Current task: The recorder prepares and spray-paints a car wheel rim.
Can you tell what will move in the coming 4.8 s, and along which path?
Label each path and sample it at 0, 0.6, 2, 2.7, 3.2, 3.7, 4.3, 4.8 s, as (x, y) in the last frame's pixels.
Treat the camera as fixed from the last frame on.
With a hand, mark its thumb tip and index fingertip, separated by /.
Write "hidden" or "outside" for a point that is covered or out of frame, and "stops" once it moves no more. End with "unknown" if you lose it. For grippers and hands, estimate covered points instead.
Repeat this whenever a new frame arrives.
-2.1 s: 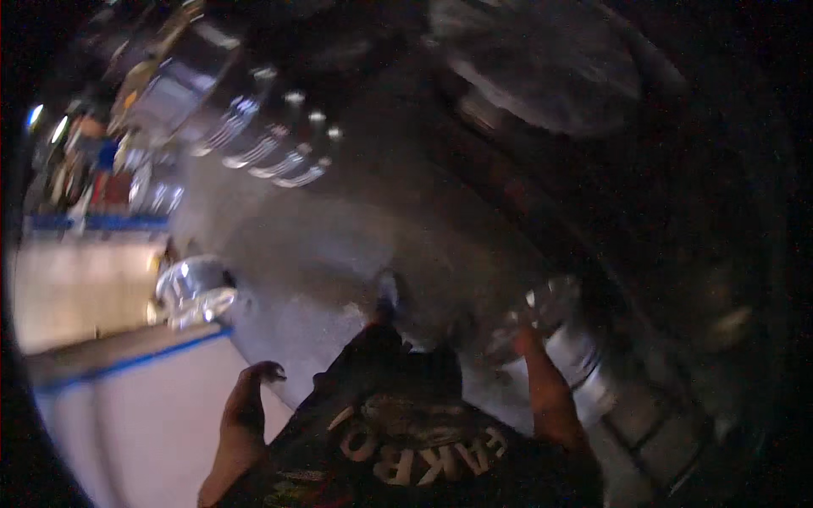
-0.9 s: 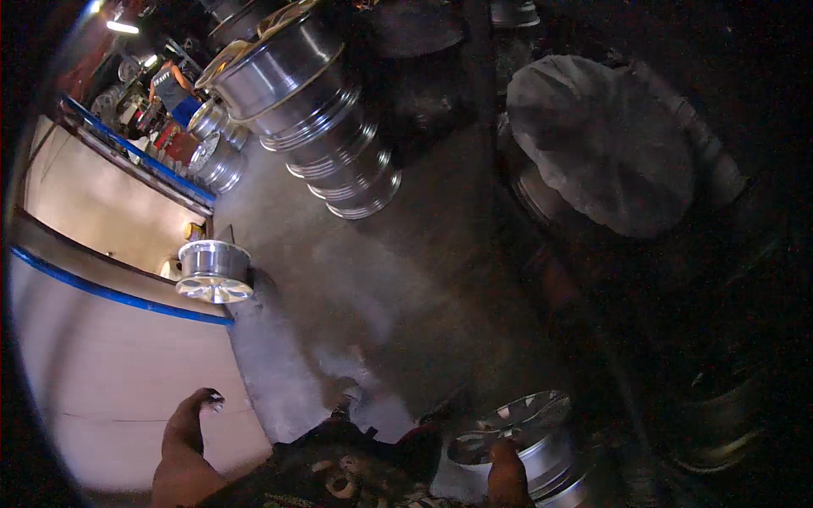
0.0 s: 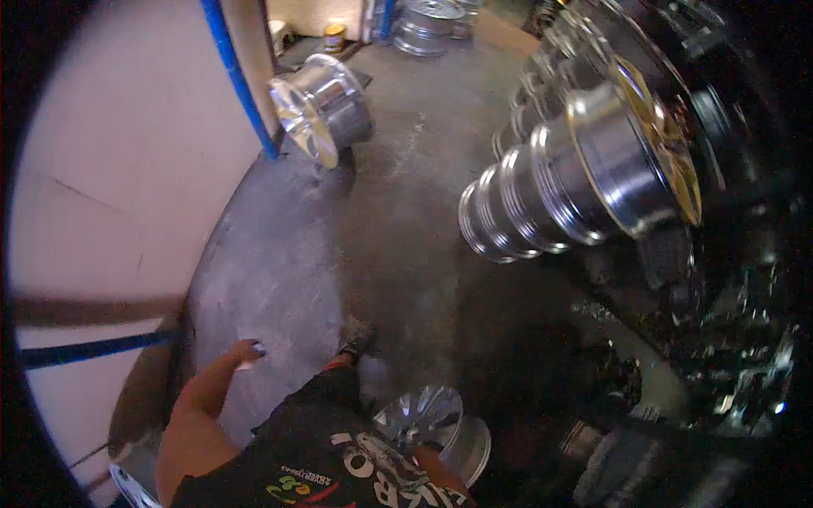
silver alloy wheel rim: (426, 432) (478, 283) (437, 24) outside outside (164, 33) (112, 97) (69, 157)
left hand: (265, 355)/(258, 341) (358, 269)/(369, 273) (352, 17)/(360, 18) (287, 1)/(292, 2) (214, 6)/(217, 9) (163, 33)/(165, 38) (104, 99)/(107, 104) (58, 157)/(61, 163)
right hand: (417, 449)/(427, 436) (513, 378)/(516, 320) outside/(487, 0) outside outside outside (108, 40)/(108, 40) (60, 101)/(60, 102)

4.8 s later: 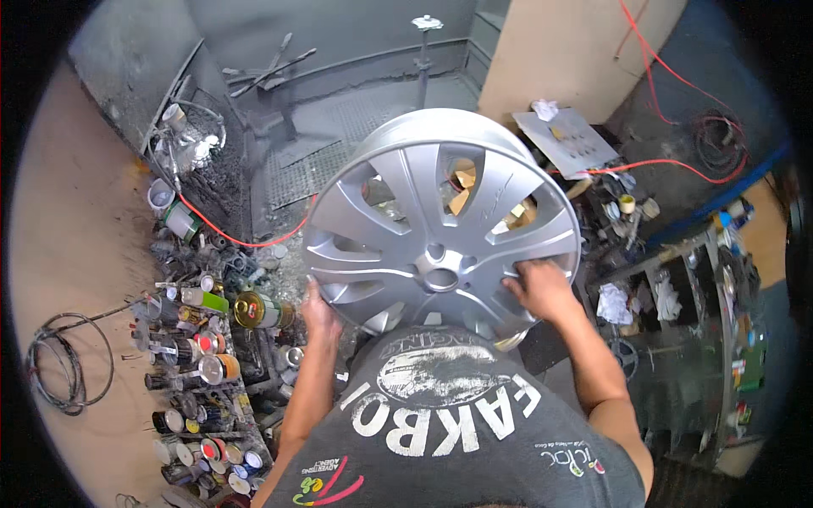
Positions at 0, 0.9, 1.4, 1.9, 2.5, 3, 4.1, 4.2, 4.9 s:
silver alloy wheel rim: (441, 248) (404, 97) (432, 42) (428, 58) stops
white cloth rag: (544, 110) (544, 110) (544, 110) (544, 110) (544, 110) (544, 110) (430, 93) (432, 92) (376, 24)
left hand: (308, 279)/(322, 272) (314, 89)/(322, 93) (363, 14)/(366, 19) (371, 19)/(370, 23) (341, 101)/(340, 114) (338, 111)/(335, 118) (431, 76)/(434, 89) (425, 74)/(429, 82) (381, 16)/(378, 16)
right hand: (507, 286)/(521, 278) (436, 77)/(450, 80) (449, 25)/(462, 32) (450, 25)/(462, 33) (426, 70)/(431, 74) (542, 138)/(547, 146) (446, 86)/(442, 85) (455, 76)/(449, 76) (450, 121)/(453, 128)

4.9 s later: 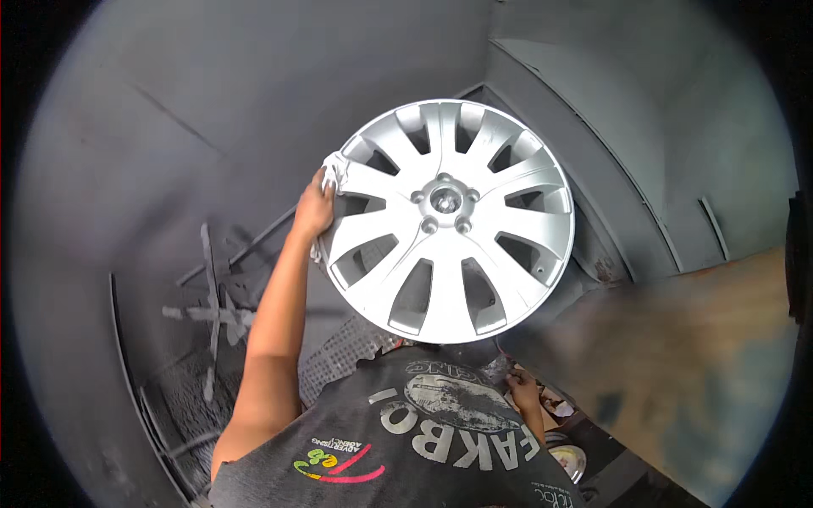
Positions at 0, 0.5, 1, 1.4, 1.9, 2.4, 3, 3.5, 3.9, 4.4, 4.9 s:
silver alloy wheel rim: (446, 216) (446, 216) (446, 216) (457, 216) (453, 220) (448, 219) (456, 220) (446, 195) (440, 188) (450, 192) (451, 200)
white cloth rag: (333, 175) (527, 89) (565, 212) (576, 226) (586, 239) (504, 179) (535, 195) (517, 212) (524, 277) (480, 292) (473, 309)
left hand: (338, 188)/(330, 173) (542, 164)/(552, 158) (542, 259)/(574, 228) (371, 158)/(377, 144) (361, 172)/(365, 162) (354, 173)/(357, 162) (368, 173)/(370, 163) (351, 205)/(350, 178) (437, 270)/(465, 254) (432, 299)/(469, 287) (437, 327)/(481, 297)
right hand: (510, 378)/(513, 374) (556, 334)/(563, 334) (596, 254)/(590, 236) (527, 349)/(522, 350) (591, 253)/(600, 239) (489, 199)/(513, 183) (516, 216)/(543, 198) (519, 271)/(539, 260) (511, 270)/(506, 259) (457, 277)/(463, 267) (449, 304)/(453, 291)

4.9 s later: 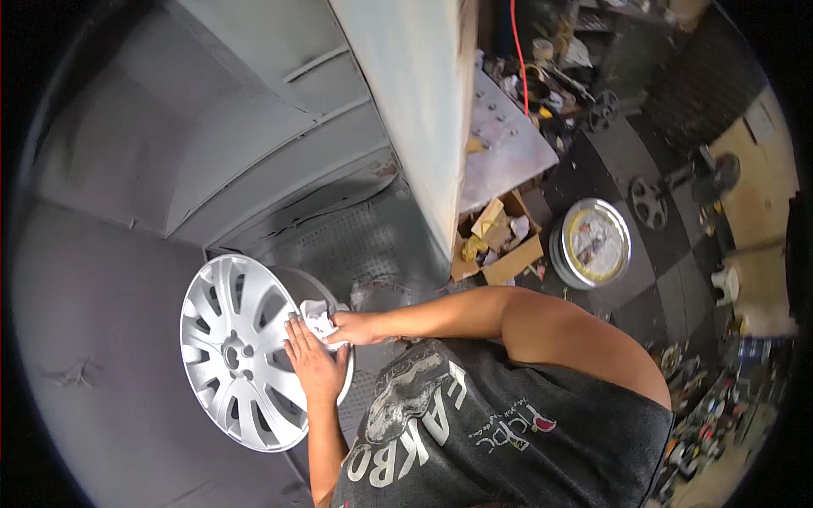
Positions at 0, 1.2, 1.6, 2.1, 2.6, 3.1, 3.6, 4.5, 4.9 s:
silver alloy wheel rim: (254, 353) (282, 376) (282, 376) (282, 376) (282, 376) (282, 376) (258, 377) (252, 355) (260, 349)
white cloth rag: (318, 319) (500, 182) (526, 233) (556, 307) (579, 382) stops
metal spray gun with paint cup and red hose: hidden hidden outside outside outside (365, 426) (309, 443) (177, 395) (284, 416)
left hand: (345, 345)/(298, 319) (534, 439)/(530, 431) outside outside outside (433, 452)/(401, 450) (305, 425)/(275, 433) (201, 303)/(175, 298) (347, 322)/(313, 278)
right hand: (325, 339)/(319, 337) (507, 187)/(506, 174) (517, 367)/(513, 362) (520, 445)/(510, 442) outside (387, 425)/(364, 419) (358, 441)/(330, 423) (222, 413)/(217, 384) (337, 404)/(339, 381)

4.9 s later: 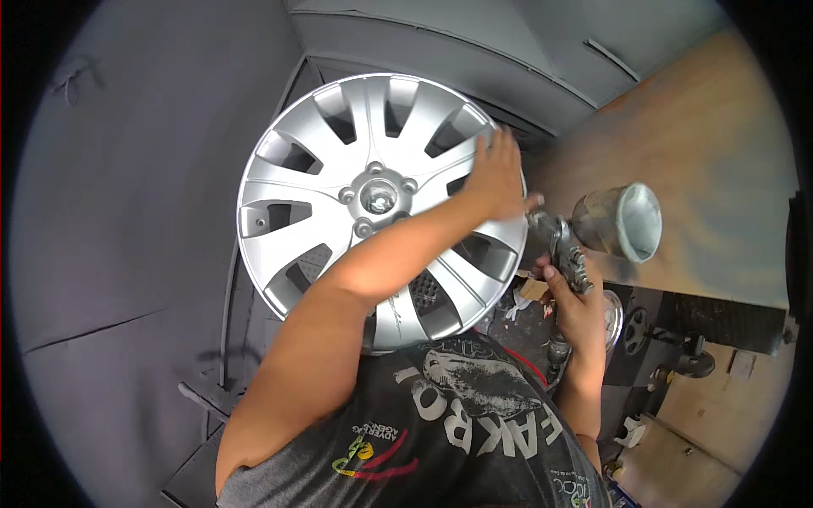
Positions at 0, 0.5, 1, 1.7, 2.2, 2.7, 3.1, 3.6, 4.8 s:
silver alloy wheel rim: (381, 208) (477, 354) (539, 401) (534, 376) (537, 365) (536, 346) (547, 350) (556, 362) (532, 338)
metal spray gun with paint cup and red hose: (587, 235) (580, 440) (643, 430) (630, 436) (620, 444) (611, 447) (629, 432) (623, 425) (611, 437)
left hand: (533, 199)/(510, 142) (467, 384)/(484, 358) (501, 449)/(497, 438) (475, 401)/(481, 384) (462, 407)/(466, 388) (447, 411)/(440, 388) (469, 403)/(466, 382) (499, 393)/(493, 375) (459, 386)/(449, 370)
right hand: (546, 275)/(549, 248) (552, 446)/(547, 422) (612, 414)/(619, 392) (601, 428)/(608, 411) (591, 450)/(599, 433) (590, 466)/(594, 448) (602, 443)/(610, 425) (597, 439)/(600, 421) (591, 457)/(592, 440)

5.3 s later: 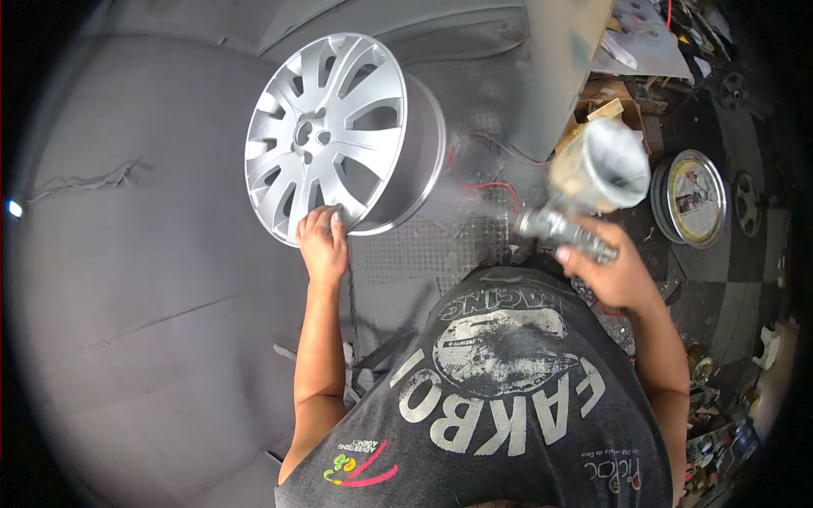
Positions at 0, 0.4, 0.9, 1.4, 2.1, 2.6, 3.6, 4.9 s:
metal spray gun with paint cup and red hose: (582, 201) (621, 187) (628, 181) (620, 189) (627, 183) (619, 191) (577, 217) (131, 202)
left hand: (338, 217)/(335, 208) (312, 231)/(313, 225) (281, 229)/(282, 223) (338, 216)/(330, 205) (286, 229)/(285, 225) (335, 221)/(329, 212) (465, 314)/(479, 306) (296, 249)/(312, 242)
right hand: (565, 253)/(561, 221) (584, 229)/(589, 188) (585, 232)/(586, 184) (587, 234)/(587, 194) (581, 236)/(582, 193) (582, 238)/(582, 198) (567, 292)/(554, 257) (144, 216)/(149, 206)

